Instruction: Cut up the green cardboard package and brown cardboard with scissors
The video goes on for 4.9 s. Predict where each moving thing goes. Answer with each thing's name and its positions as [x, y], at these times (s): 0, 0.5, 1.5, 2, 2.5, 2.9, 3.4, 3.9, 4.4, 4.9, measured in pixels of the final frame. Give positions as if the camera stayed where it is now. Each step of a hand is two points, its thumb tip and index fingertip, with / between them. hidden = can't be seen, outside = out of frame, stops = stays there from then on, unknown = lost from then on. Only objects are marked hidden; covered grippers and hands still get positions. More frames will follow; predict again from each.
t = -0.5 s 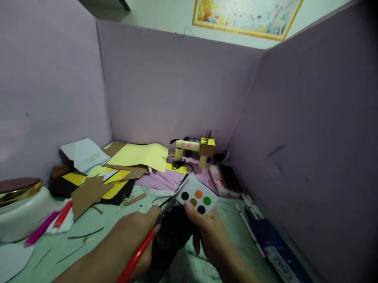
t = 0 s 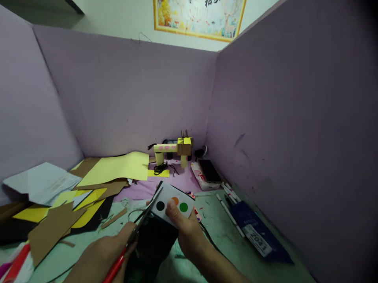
scissors with red and yellow handles: hidden hidden [151, 219] [147, 219] [143, 218] [153, 216] [153, 218] [152, 217] [147, 215] [119, 192]
green cardboard package piece with colored dots: [157, 238] [158, 236] [155, 234] [156, 230] [159, 234] [156, 236] [153, 240] [150, 244] [148, 243] [156, 242]
right hand: [166, 203]/[159, 200] [167, 199]/[171, 197] [161, 199]/[162, 202] [151, 197]/[155, 197] [155, 205]/[163, 197] [151, 210]/[157, 203] [148, 212]/[153, 210] [144, 218]/[150, 217] [145, 211]/[150, 206] [151, 197]/[154, 192]

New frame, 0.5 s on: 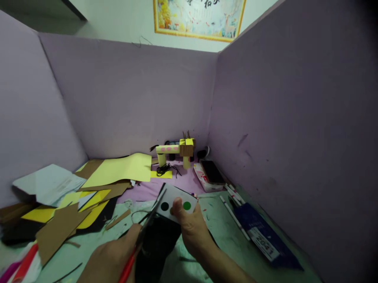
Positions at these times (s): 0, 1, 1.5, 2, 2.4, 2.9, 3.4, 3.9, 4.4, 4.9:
scissors with red and yellow handles: hidden [154, 220] [150, 219] [146, 219] [156, 217] [157, 219] [155, 218] [150, 215] [123, 193] [118, 199]
green cardboard package piece with colored dots: [162, 237] [159, 235] [160, 231] [163, 235] [160, 237] [157, 241] [154, 245] [152, 244] [160, 243] [164, 250]
right hand: [170, 200]/[174, 198] [165, 200]/[166, 203] [155, 198]/[158, 198] [159, 206]/[166, 198] [155, 211]/[161, 204] [152, 213]/[157, 211] [148, 219]/[154, 217] [149, 212]/[153, 207] [155, 198]/[158, 193] [160, 205]/[163, 202]

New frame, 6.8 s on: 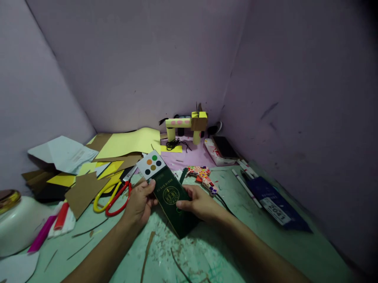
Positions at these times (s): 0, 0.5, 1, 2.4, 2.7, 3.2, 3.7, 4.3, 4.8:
green cardboard package piece with colored dots: [169, 193] [173, 194] [173, 197] [172, 200] [181, 198] [176, 189] [182, 197] [181, 198] [182, 193]
right hand: [172, 210]/[171, 199] [178, 204]/[173, 200] [178, 210]/[171, 203] [200, 198]/[194, 196] [199, 197]/[192, 195] [188, 176]/[187, 181] [188, 178]/[185, 184] [193, 176]/[178, 184] [193, 174]/[186, 179]

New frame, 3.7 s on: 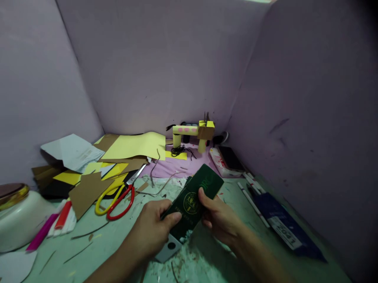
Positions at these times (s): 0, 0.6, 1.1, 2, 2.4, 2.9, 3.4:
scissors with red and yellow handles: [128, 182] [128, 182] [128, 182] [128, 182] [128, 184] [137, 191] [148, 199]
green cardboard package piece with colored dots: [188, 207] [187, 209] [188, 203] [193, 199] [195, 197] [201, 190] [216, 179]
left hand: [181, 215]/[178, 224] [181, 214]/[175, 223] [180, 214]/[175, 218] [160, 201]/[156, 207] [121, 208]/[128, 198] unknown
right hand: [196, 188]/[191, 194] [201, 186]/[184, 193] [199, 184]/[192, 188] [205, 181]/[192, 182] [206, 180]/[195, 182] [214, 176]/[200, 176] [232, 170]/[217, 163]

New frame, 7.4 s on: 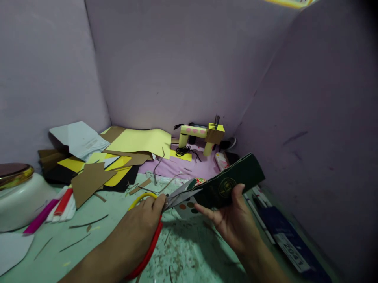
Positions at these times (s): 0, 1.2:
left hand: [145, 219]/[165, 199] [145, 214]/[168, 188]

